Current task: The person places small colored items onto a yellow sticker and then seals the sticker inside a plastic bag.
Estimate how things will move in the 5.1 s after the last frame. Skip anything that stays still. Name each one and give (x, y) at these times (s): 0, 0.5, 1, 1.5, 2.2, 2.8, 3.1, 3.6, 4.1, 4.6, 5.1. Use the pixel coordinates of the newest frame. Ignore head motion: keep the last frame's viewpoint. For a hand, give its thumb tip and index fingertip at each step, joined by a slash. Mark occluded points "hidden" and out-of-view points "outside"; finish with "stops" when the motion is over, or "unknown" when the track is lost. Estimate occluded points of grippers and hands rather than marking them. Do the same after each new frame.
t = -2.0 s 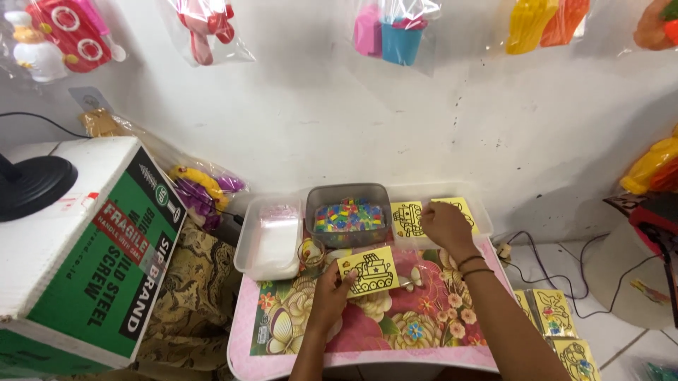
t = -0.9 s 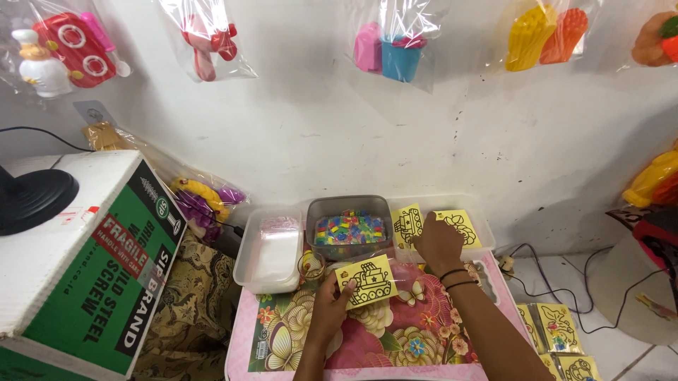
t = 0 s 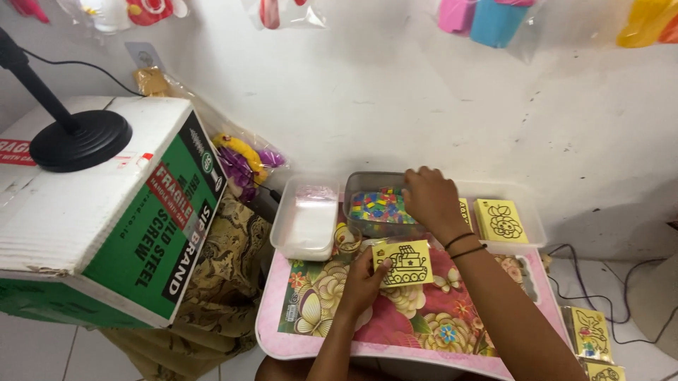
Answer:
yellow tank sticker in clear plastic bag: (403, 264) (401, 266) (402, 266) (402, 266) (406, 274) (408, 275) (406, 275) (405, 276) (406, 278) (404, 283) (412, 286)
small bunch of colored pieces: hidden hidden hidden (443, 211) (464, 277) (433, 276) (420, 272) (410, 278) (404, 267) (407, 271) (409, 270)
left hand: (389, 263)/(390, 255) (388, 263)/(389, 259) (389, 262)/(390, 258) (389, 266)/(391, 254) (386, 267)/(390, 256) (392, 270)/(394, 262) (390, 271)/(393, 261) (390, 270)/(393, 261) (391, 270)/(393, 264) (388, 272)/(391, 263) (397, 268)/(396, 287)
right hand: (409, 192)/(412, 183) (380, 221)/(378, 217) (374, 218)/(372, 218) (451, 216)/(448, 212) (476, 282)/(480, 259) (451, 283)/(451, 253) (442, 272)/(451, 235) (427, 274)/(426, 249) (418, 268)/(419, 264) (427, 277)/(424, 273) (422, 278)/(431, 281)

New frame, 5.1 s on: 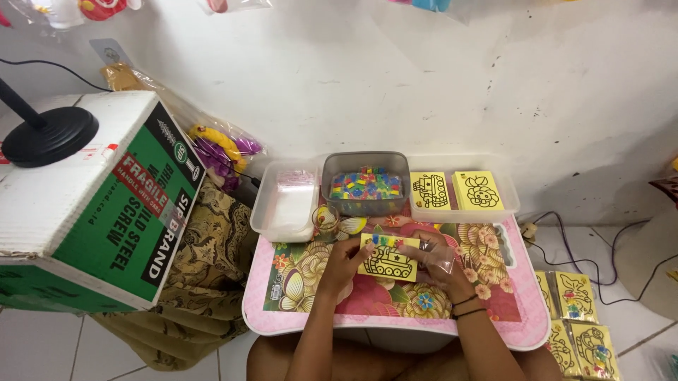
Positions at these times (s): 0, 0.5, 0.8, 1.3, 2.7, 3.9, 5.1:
small bunch of colored pieces: (386, 242) (381, 248) (379, 247) (381, 248) (368, 236) hidden (367, 238)
left hand: (372, 241)/(373, 258) (375, 248)/(360, 268) (375, 244)/(381, 248) (375, 248)/(381, 248) (358, 239)/(363, 238) (355, 245)/(362, 245) (356, 239)/(362, 239)
right hand: (399, 248)/(408, 251) (395, 255)/(399, 257) (393, 253)/(398, 257) (393, 257)/(400, 262) (408, 200)/(408, 203) (330, 238)/(323, 232) (342, 217)/(339, 219)

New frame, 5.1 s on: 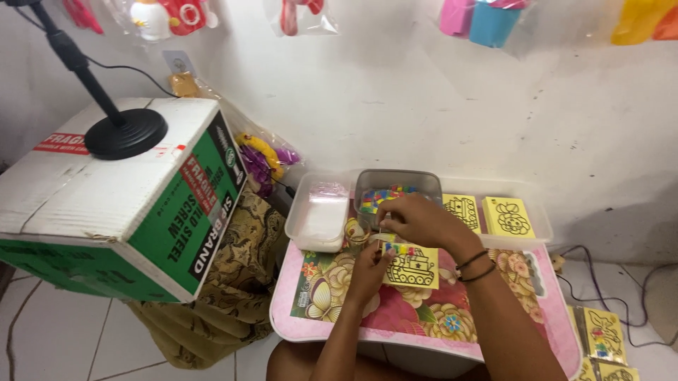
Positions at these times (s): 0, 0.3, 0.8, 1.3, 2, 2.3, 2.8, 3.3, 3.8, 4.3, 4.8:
thin wooden stick: (380, 229) (435, 230) (486, 261) (482, 263) (490, 266) (478, 266) (484, 261) (481, 260) (482, 263) stops
right hand: (386, 226)/(383, 227) (447, 229)/(440, 225) (501, 266)/(498, 269) (482, 273)/(484, 270) (489, 268)/(494, 275) (481, 276)/(484, 278) (492, 274)/(489, 265) (490, 279)/(489, 262) (494, 274)/(491, 267) (488, 274)/(491, 273) (488, 276)/(490, 274)

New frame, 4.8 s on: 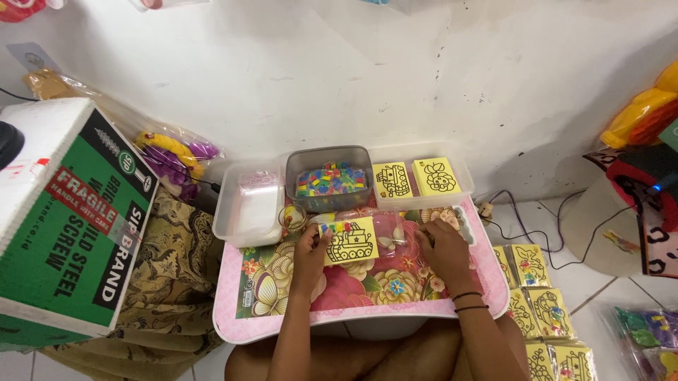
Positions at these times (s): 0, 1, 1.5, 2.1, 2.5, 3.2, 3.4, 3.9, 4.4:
thin wooden stick: (411, 228) (403, 233) (395, 236) hidden hidden hidden hidden hidden hidden
left hand: (326, 231)/(331, 226) (327, 229)/(331, 227) (327, 229)/(332, 226) (325, 228)/(326, 223) (326, 228)/(330, 224) (339, 238)/(336, 228) stops
right hand: (418, 235)/(420, 233) (415, 237)/(409, 232) (408, 239)/(400, 234) (386, 242)/(388, 237) (373, 239)/(375, 230) (361, 247)/(363, 240) (362, 247)/(364, 239) (381, 227)/(373, 235) (378, 227)/(366, 235)

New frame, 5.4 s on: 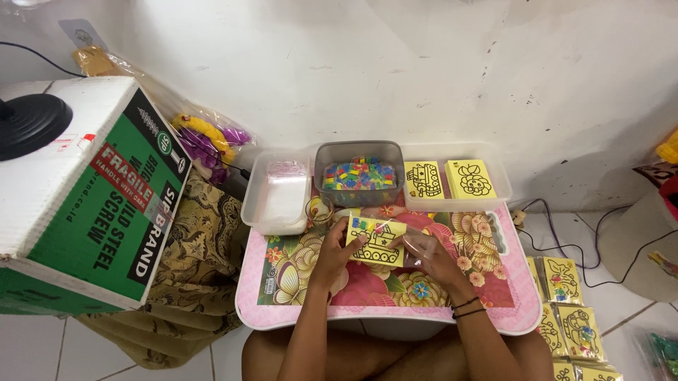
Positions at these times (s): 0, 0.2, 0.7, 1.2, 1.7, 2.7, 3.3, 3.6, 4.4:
yellow tank sticker in clear plastic bag: (376, 241) (376, 242) (377, 241) (378, 242) (378, 241) (395, 253) (391, 260) stops
small bunch of colored pieces: (368, 225) (368, 226) (369, 226) (371, 229) (369, 228) (392, 263) (389, 271) stops
left hand: (362, 235)/(363, 224) (362, 234)/(363, 224) (363, 236)/(364, 226) (364, 236)/(364, 225) (363, 235)/(365, 224) (367, 239)/(372, 224) (367, 240)/(361, 218) (369, 239)/(368, 225) (365, 234)/(371, 237)
right hand: (405, 239)/(390, 247) (403, 239)/(388, 246) (416, 233)/(390, 231) (418, 232)/(394, 233) (422, 230)/(397, 227) (415, 231)/(440, 200) (412, 234)/(424, 205) (413, 234)/(414, 215) (409, 236)/(408, 232)

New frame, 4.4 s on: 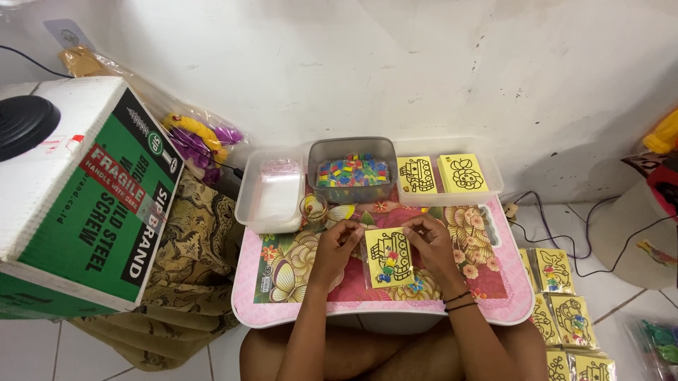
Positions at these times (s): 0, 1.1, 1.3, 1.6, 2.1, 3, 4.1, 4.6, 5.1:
yellow tank sticker in clear plastic bag: (389, 257) (389, 253) (386, 254) (384, 252) (376, 247) (381, 245) (403, 242) (509, 273) outside
small bunch of colored pieces: (387, 268) (386, 263) (381, 265) (378, 264) (374, 259) (376, 257) (398, 253) (504, 284) outside
left hand: (359, 229)/(365, 232) (348, 228)/(355, 226) (369, 248)/(373, 236) (375, 247)/(374, 239) (372, 239)/(370, 223) (373, 243)/(370, 223) (375, 243)/(371, 224) (366, 241)/(366, 233) (358, 230)/(356, 233)
right hand: (403, 230)/(402, 226) (404, 228)/(402, 220) (391, 231)/(401, 234) (394, 228)/(395, 220) (380, 243)/(378, 224) (394, 230)/(397, 216) (425, 229)/(418, 222) (536, 264)/(531, 250) outside/(670, 365)

